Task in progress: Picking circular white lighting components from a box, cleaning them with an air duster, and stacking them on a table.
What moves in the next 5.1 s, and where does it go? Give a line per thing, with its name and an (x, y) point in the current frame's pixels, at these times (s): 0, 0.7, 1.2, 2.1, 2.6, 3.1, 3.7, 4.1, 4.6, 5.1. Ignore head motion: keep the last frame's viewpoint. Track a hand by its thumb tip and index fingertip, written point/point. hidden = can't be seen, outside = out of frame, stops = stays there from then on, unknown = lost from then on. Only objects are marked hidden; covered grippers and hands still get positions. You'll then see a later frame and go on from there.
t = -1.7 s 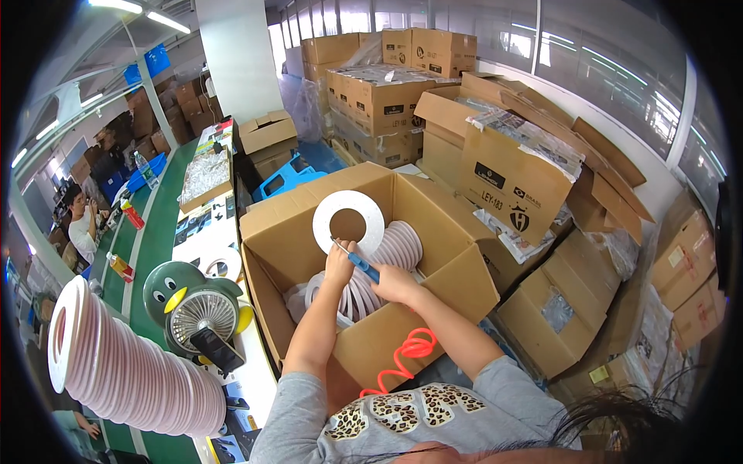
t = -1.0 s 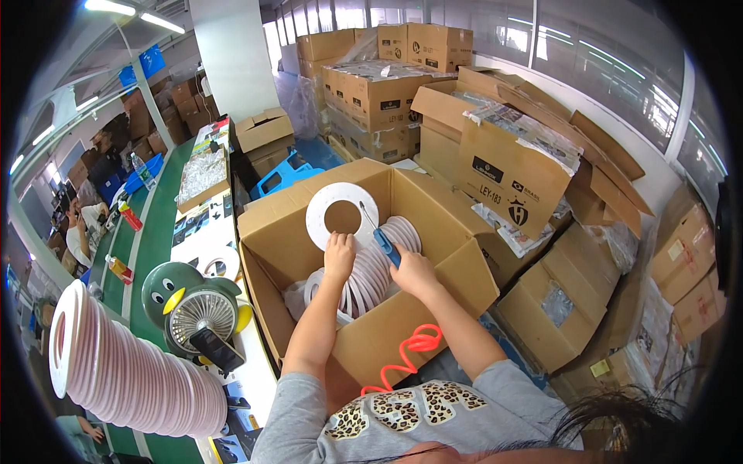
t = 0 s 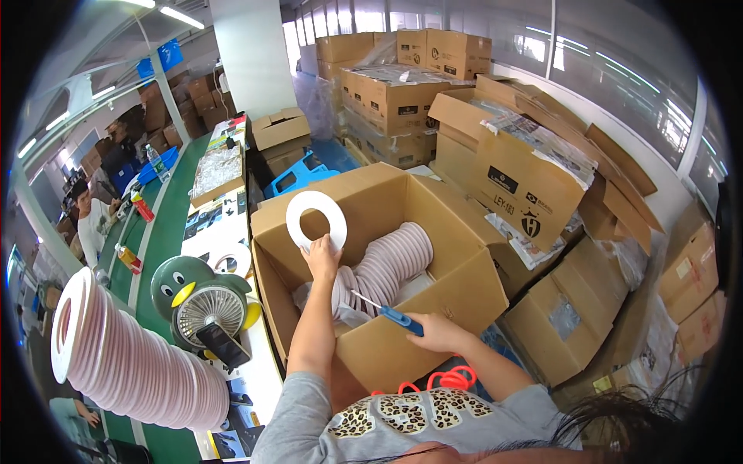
blue air duster gun with red coiled hose: (399, 319) (428, 311) (429, 305) (435, 301) (431, 297) (415, 294) (426, 288) (396, 289) (378, 270) (369, 267)
white plastic light ring: (316, 224) (339, 214) (215, 240) (227, 262) stops
left hand: (340, 251)/(329, 235) (358, 249)/(349, 231) (250, 239)/(240, 236) (326, 277)/(325, 278) (333, 305)/(331, 305) (300, 282)/(294, 287) (342, 214)/(349, 214) (337, 225)/(350, 216) (331, 228)/(344, 215) (330, 229)/(342, 215)
right hand: (410, 334)/(404, 316) (429, 329)/(431, 314) (430, 323)/(436, 316) (429, 315)/(431, 301) (426, 313)/(429, 300) (412, 312)/(413, 298) (423, 308)/(429, 293) (407, 306)/(406, 291) (389, 287)/(387, 271) (380, 283)/(378, 269)

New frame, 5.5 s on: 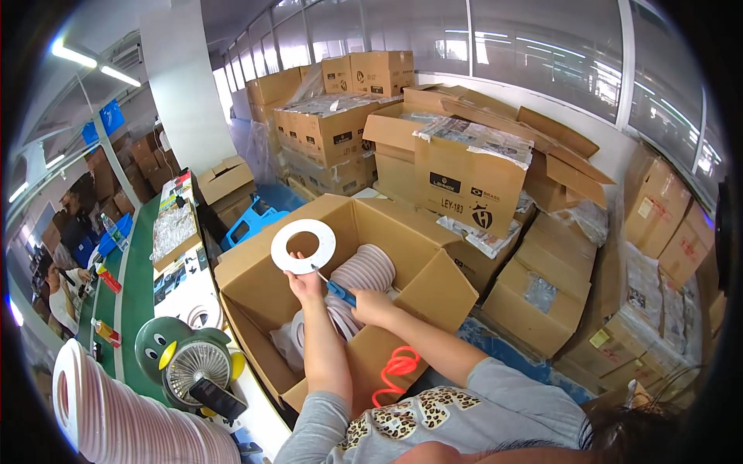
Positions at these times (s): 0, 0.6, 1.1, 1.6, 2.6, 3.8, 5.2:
blue air duster gun with red coiled hose: (342, 293) (355, 275) (349, 301) (337, 310) (380, 275) (368, 298) (390, 285)
white plastic light ring: (303, 246) (303, 248) (300, 246) (302, 241) (268, 246) (202, 314) (202, 314)
left hand: (282, 272)/(288, 254) (283, 272)/(288, 255) (281, 273)/(286, 257) (284, 273)/(289, 256) (248, 269)/(251, 253) (289, 260)/(289, 260) (335, 257)/(330, 237)
right hand: (354, 307)/(351, 294) (367, 290)/(368, 281) (364, 314)/(360, 300) (352, 320)/(346, 307) (384, 294)/(386, 276) (376, 310)/(373, 282) (391, 302)/(396, 298)

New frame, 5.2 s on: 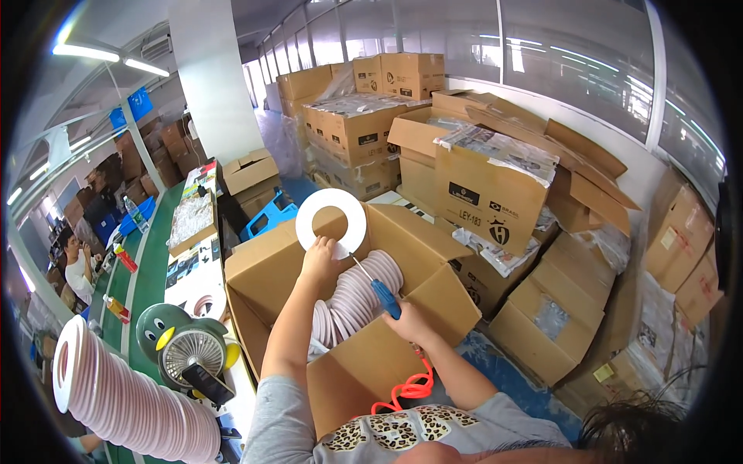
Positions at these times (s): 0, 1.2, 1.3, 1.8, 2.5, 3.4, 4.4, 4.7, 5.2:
blue air duster gun with red coiled hose: (385, 298) (371, 277) (369, 273) (367, 269) (352, 335) (368, 318) (394, 302) (393, 303) (403, 303)
white plastic light ring: (331, 224) (347, 237) (342, 241) (335, 247) (278, 260) (283, 249) (250, 239) (196, 301) (208, 303)
left hand: (336, 263)/(333, 242) (341, 272)/(343, 256) (339, 276)/(341, 260) (332, 281)/(334, 266) (294, 284)/(290, 274) (305, 274)/(296, 255) (271, 264)/(261, 246) (223, 285)/(208, 282) (299, 289)/(293, 284)
right hand: (384, 315)/(391, 311) (375, 294)/(378, 288) (374, 290)/(377, 284) (371, 285)/(374, 277) (361, 349)/(357, 332) (379, 339)/(377, 321) (387, 320)/(382, 307) (389, 319)/(382, 307) (394, 320)/(389, 307)

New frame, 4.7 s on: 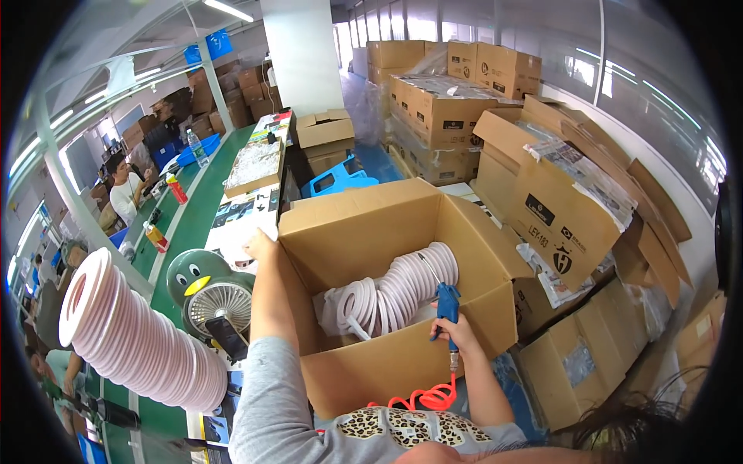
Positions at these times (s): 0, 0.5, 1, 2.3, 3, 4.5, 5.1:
blue air duster gun with red coiled hose: (447, 305) (456, 308) (450, 311) (394, 290) (379, 272) (417, 243) (407, 273)
left hand: (275, 238)/(260, 231) (352, 260)/(347, 253) (371, 304)/(359, 308) (348, 228)/(353, 217) (349, 233)/(352, 223) stops
right hand: (438, 321)/(435, 306) (443, 323)/(441, 308) (439, 326)/(437, 310) (397, 304)/(400, 293) (387, 290)/(389, 286) (422, 261)/(426, 257) (413, 291)/(416, 283)

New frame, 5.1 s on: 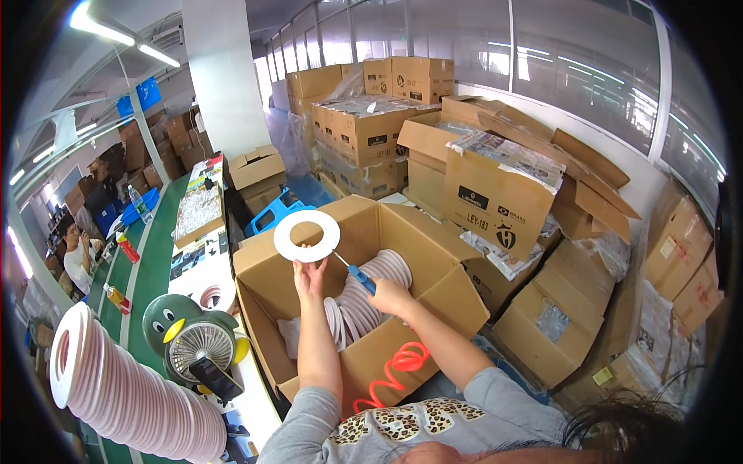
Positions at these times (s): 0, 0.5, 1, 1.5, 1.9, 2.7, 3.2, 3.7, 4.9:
blue air duster gun with red coiled hose: (362, 280) (339, 298) (349, 289) (373, 276) (406, 279) (408, 282) (402, 288) (399, 286) (372, 297)
white plastic light ring: (306, 235) (312, 234) (314, 234) (315, 235) (259, 237) (217, 289) stops
white plastic light ring: hidden hidden hidden hidden hidden hidden hidden (321, 313) (336, 227)
left hand: (297, 258)/(295, 249) (292, 262)/(300, 249) (292, 263)/(302, 248) (291, 261)/(301, 249) (243, 264)/(245, 255) (263, 270)/(268, 272) (325, 317)/(323, 321) (327, 312)/(320, 314) (328, 266)/(334, 246)
right hand: (372, 294)/(373, 287) (351, 311)/(346, 300) (359, 304)/(359, 294) (380, 291)/(383, 276) (400, 298)/(403, 286) (406, 299)/(410, 286) (402, 304)/(407, 289) (400, 302)/(404, 286) (378, 315)/(378, 305)

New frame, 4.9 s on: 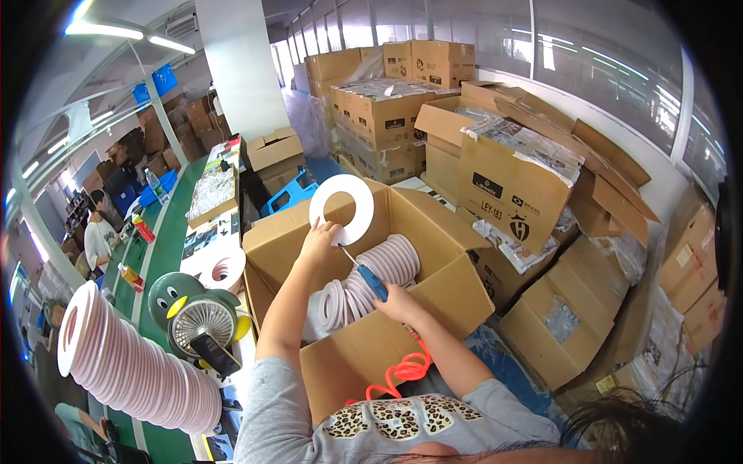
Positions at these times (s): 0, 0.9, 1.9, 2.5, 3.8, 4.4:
blue air duster gun with red coiled hose: (371, 282) (371, 284) (366, 291) (370, 297) (387, 292) (388, 294)
white plastic light ring: (341, 210) (334, 221) (345, 251) (320, 234) (219, 266) (208, 276)
left hand: (332, 249)/(339, 229) (331, 255)/(336, 239) (344, 276)/(347, 271) (332, 268)/(328, 250) (243, 268)/(226, 263) (234, 252)/(228, 244)
right hand: (377, 300)/(378, 290) (377, 301)/(378, 290) (372, 308)/(374, 298) (375, 316)/(378, 305) (386, 308)/(391, 303) (385, 310)/(385, 298)

